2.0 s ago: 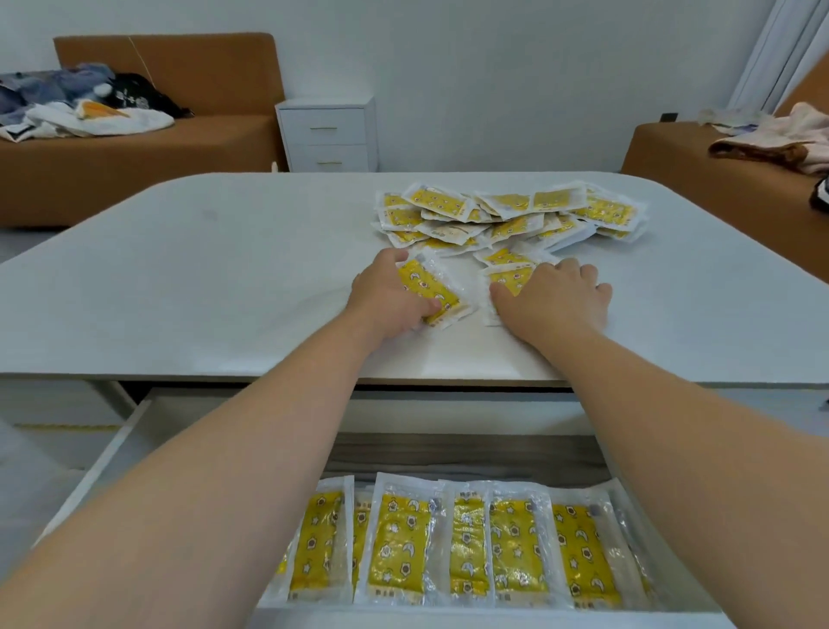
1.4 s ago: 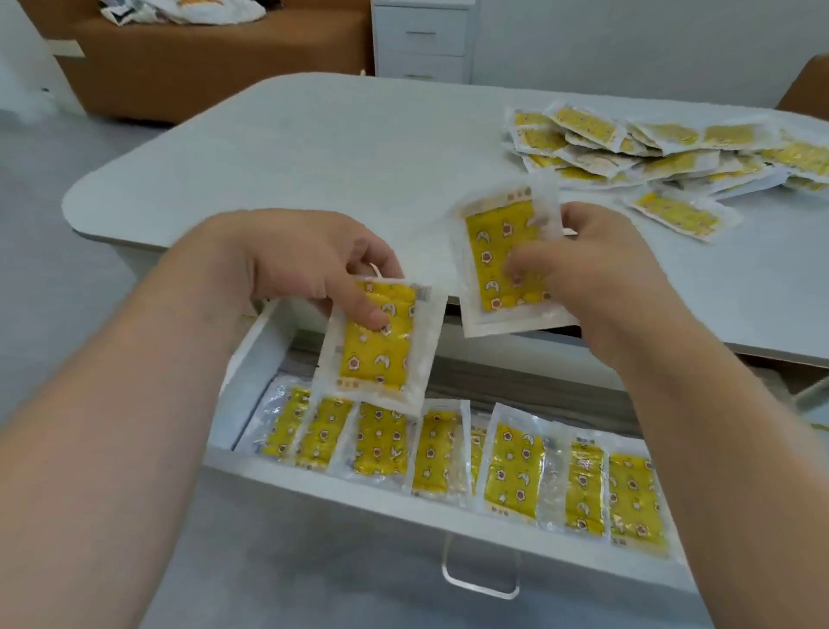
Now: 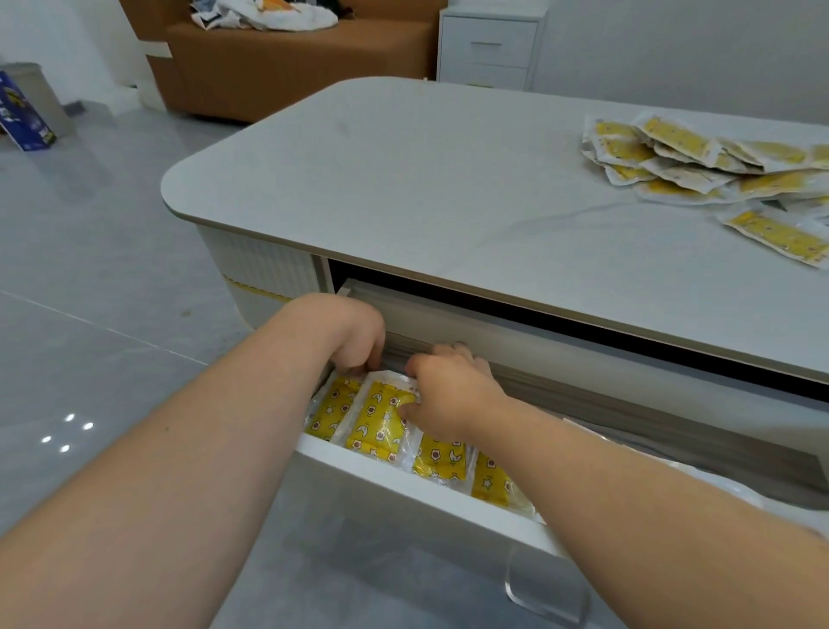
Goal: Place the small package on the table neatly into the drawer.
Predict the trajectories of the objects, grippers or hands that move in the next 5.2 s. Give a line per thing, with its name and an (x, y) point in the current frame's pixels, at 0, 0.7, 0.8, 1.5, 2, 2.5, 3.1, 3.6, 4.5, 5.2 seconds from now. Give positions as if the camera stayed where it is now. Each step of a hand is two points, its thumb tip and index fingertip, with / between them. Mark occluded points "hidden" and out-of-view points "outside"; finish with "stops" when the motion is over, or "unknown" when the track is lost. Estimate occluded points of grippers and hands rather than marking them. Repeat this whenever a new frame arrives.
yellow sachet: hidden hidden hidden hidden (689, 185) (714, 193) (803, 298) (743, 474) (750, 529) (768, 555)
yellow sachet: (780, 235) (780, 235) (780, 235) (764, 227) (774, 235) (828, 238) outside outside outside outside
left hand: (346, 349)/(373, 364) (538, 270)/(548, 269) (591, 245)/(601, 239) (699, 197)/(683, 191) (696, 203)/(660, 222) (714, 210)/(667, 196) (775, 290)/(770, 307) (761, 472)/(748, 461) (754, 504)/(763, 479) (789, 532)/(772, 468)
right hand: (398, 404)/(410, 374) (651, 265)/(604, 272) (742, 253)/(693, 249) (796, 220)/outside (812, 228)/outside outside outside outside outside outside

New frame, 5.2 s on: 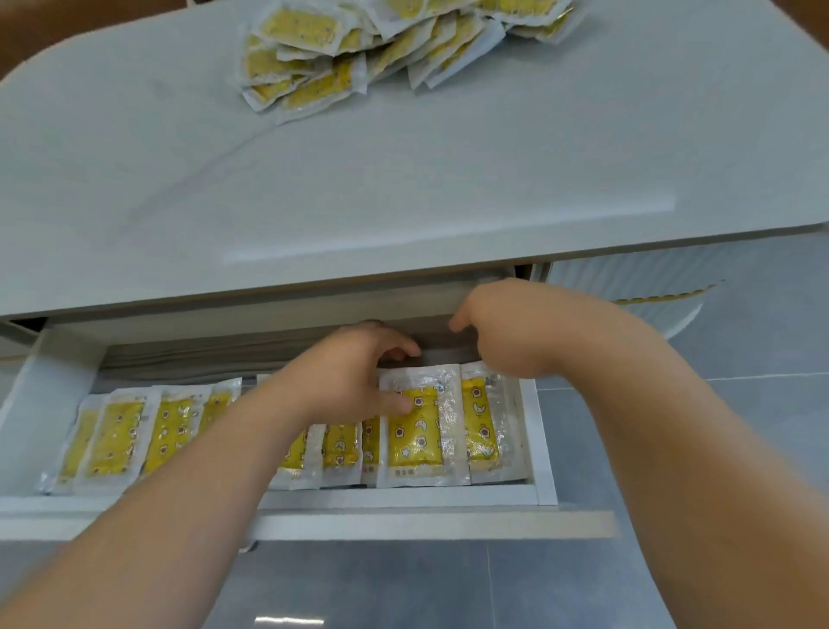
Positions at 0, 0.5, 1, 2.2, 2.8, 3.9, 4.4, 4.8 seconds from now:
yellow sachet: (320, 87) (320, 87) (321, 86) (349, 152) (342, 158) (296, 392) (336, 422) (334, 431)
yellow sachet: hidden hidden (438, 52) (446, 54) (463, 127) (354, 343) (376, 414) (380, 428)
left hand: (416, 405)/(425, 350) (333, 129)/(338, 121) (358, 112)/(329, 95) (332, 161)/(323, 150) (318, 151)/(303, 131) (271, 371)/(259, 349) (311, 408)/(332, 365) (312, 405)/(335, 358)
right hand: (495, 338)/(467, 339) (446, 144)/(433, 125) (450, 82)/(458, 26) (445, 48)/(440, 77) (471, 128)/(523, 113) (365, 298)/(337, 301) (383, 376)/(365, 383) (386, 387)/(369, 376)

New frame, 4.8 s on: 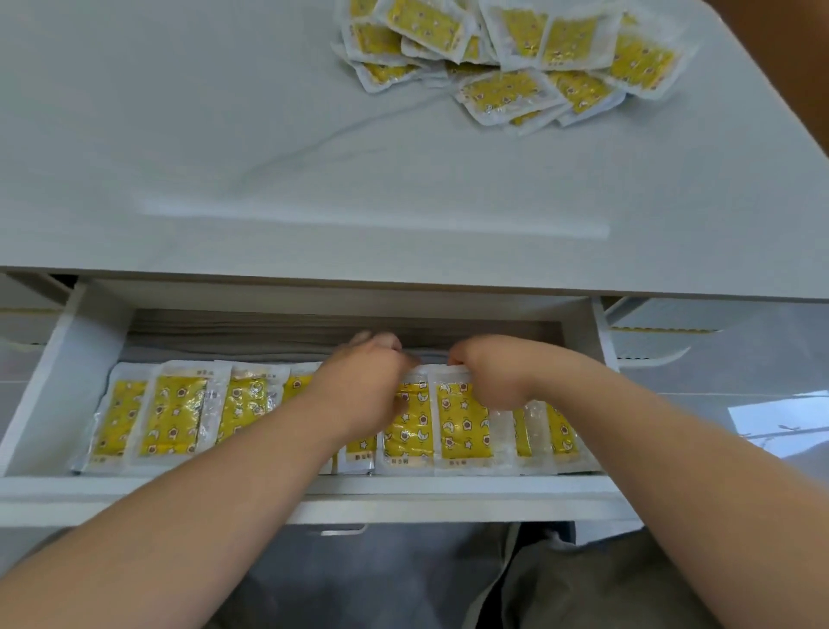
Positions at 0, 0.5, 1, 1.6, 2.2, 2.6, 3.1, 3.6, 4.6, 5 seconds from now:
yellow sachet: (389, 73) (389, 73) (389, 73) (408, 73) (411, 114) (375, 120) (311, 161) (156, 339) (104, 419) (92, 429)
yellow sachet: (500, 92) (500, 92) (500, 92) (479, 100) (478, 95) (477, 95) (444, 145) (260, 278) (152, 417) (137, 420)
yellow sachet: hidden hidden hidden hidden (411, 77) (396, 99) stops
left hand: (408, 395)/(425, 352) (425, 392)/(431, 344) (459, 170)/(463, 169) (417, 82)/(377, 29) (400, 77)/(374, 77) (391, 134)/(330, 93) (310, 148)/(299, 145) (163, 335)/(148, 286) (116, 412)/(130, 360) (95, 403)/(142, 356)
right hand: (490, 384)/(458, 372) (495, 367)/(487, 357) (561, 211)/(531, 219) (505, 118)/(498, 59) (515, 110)/(505, 98) (512, 100)/(505, 97) (459, 157)/(499, 126) (289, 265)/(242, 163) (188, 393)/(165, 347) (162, 399)/(171, 349)

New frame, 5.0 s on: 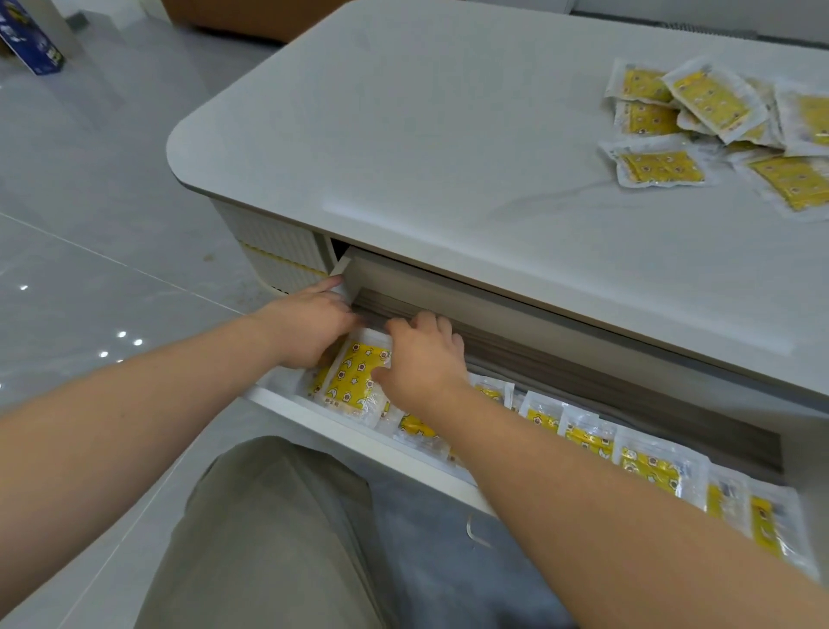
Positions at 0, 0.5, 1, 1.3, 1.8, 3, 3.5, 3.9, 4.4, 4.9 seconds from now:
yellow sachet: (661, 167) (661, 167) (678, 166) (671, 168) (666, 170) (655, 212) (651, 240) (462, 329) (416, 379) (406, 389)
yellow sachet: (793, 182) (793, 182) (790, 179) (782, 176) (774, 183) (767, 296) (715, 288) (551, 338) (472, 407) (447, 408)
left hand: (326, 350)/(362, 325) (438, 260)/(470, 279) (661, 182)/(648, 162) (660, 156)/(623, 145) (658, 167)/(624, 149) (648, 208)/(637, 214) (639, 238)/(635, 234) (457, 322)/(453, 326) (415, 382)/(409, 359) (407, 404)/(403, 331)
right hand: (378, 365)/(391, 327) (544, 260)/(516, 269) (811, 204)/outside (813, 178)/outside (814, 190)/outside (770, 302)/(787, 290) (710, 303)/(734, 284) (564, 334)/(572, 307) (485, 406)/(492, 363) (462, 409)/(471, 365)

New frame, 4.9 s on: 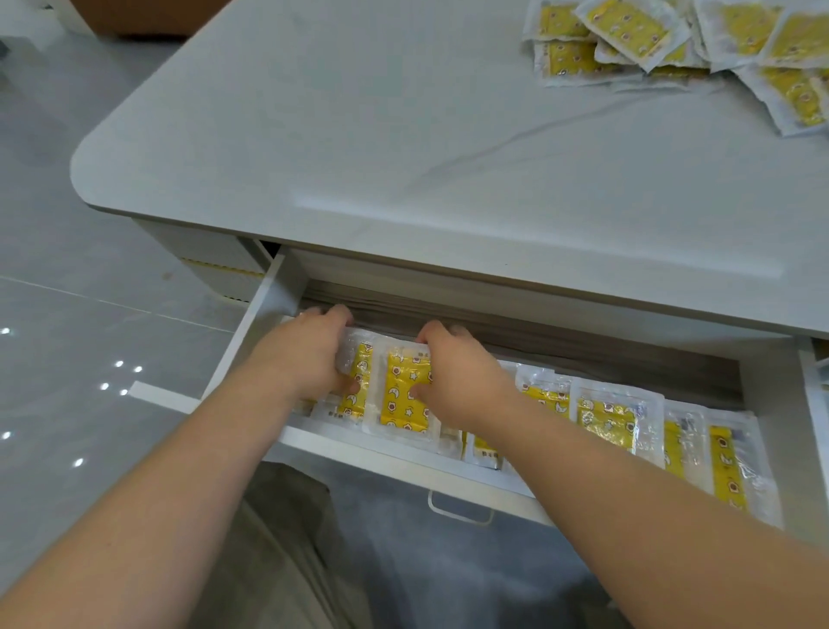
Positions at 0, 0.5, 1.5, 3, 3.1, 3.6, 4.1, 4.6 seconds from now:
yellow sachet: (354, 380) (356, 380) hidden hidden hidden (308, 364) stops
yellow sachet: (405, 390) (407, 390) hidden hidden hidden hidden (527, 436) (527, 436)
yellow sachet: hidden hidden hidden (673, 97) (674, 98) (700, 186) (671, 371) (484, 409)
yellow sachet: hidden hidden outside outside outside outside (744, 281) (556, 391)
left hand: (360, 394)/(349, 321) (378, 373)/(365, 309) (668, 96)/(660, 36) (671, 84)/(605, 63) (671, 87)/(604, 65) (688, 162)/(632, 142) (643, 334)/(619, 274) (509, 390)/(513, 366)
right hand: (414, 391)/(420, 344) (430, 359)/(437, 337) outside outside outside outside (763, 291)/(800, 235) (565, 381)/(567, 353)

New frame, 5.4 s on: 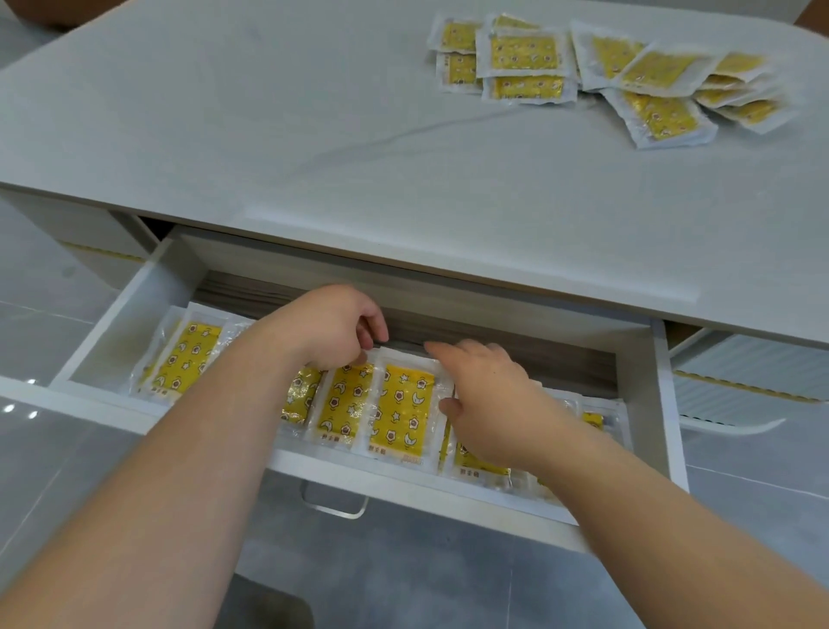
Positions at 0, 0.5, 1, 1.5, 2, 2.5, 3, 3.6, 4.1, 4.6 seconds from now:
yellow sachet: (525, 53) (525, 53) (525, 53) (525, 53) (523, 52) (517, 88) (513, 91) (511, 265) (446, 377) (472, 416)
yellow sachet: (659, 69) (659, 69) (659, 69) (659, 69) (662, 67) (657, 95) (671, 94) (633, 221) (540, 355) (585, 409)
left hand: (355, 352)/(387, 338) (366, 350)/(392, 327) (481, 303)/(488, 298) (568, 118)/(550, 89) (574, 108)/(533, 77) (527, 95)/(502, 80) (528, 96)/(492, 63) (523, 263)/(510, 234) (460, 370)/(450, 338) (473, 383)/(499, 362)
right hand: (445, 397)/(426, 337) (469, 380)/(433, 351) (506, 284)/(498, 295) (675, 122)/(699, 101) (690, 74)/(668, 101) (661, 91)/(720, 92) (686, 117)/(738, 58) (638, 238)/(668, 214) (551, 348)/(565, 320) (581, 389)/(580, 354)

